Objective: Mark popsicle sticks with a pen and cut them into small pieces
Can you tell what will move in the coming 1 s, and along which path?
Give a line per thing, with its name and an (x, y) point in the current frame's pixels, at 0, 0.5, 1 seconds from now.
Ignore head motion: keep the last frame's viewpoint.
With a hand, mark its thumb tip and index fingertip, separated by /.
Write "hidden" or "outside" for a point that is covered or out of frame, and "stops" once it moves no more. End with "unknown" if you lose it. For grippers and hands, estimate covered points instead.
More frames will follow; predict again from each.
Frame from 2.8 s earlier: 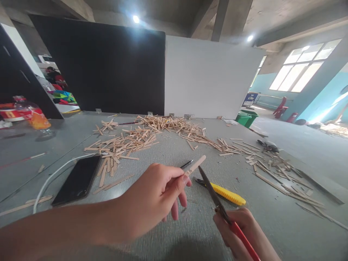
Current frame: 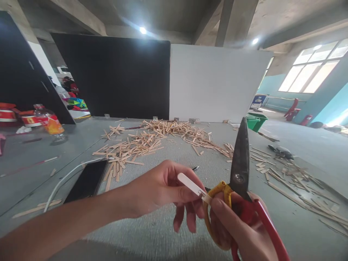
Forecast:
marked wooden popsicle stick: (200, 192) (199, 193) (193, 197)
left hand: (205, 193)/(205, 200) (204, 195)/(202, 204) (214, 206)/(206, 212)

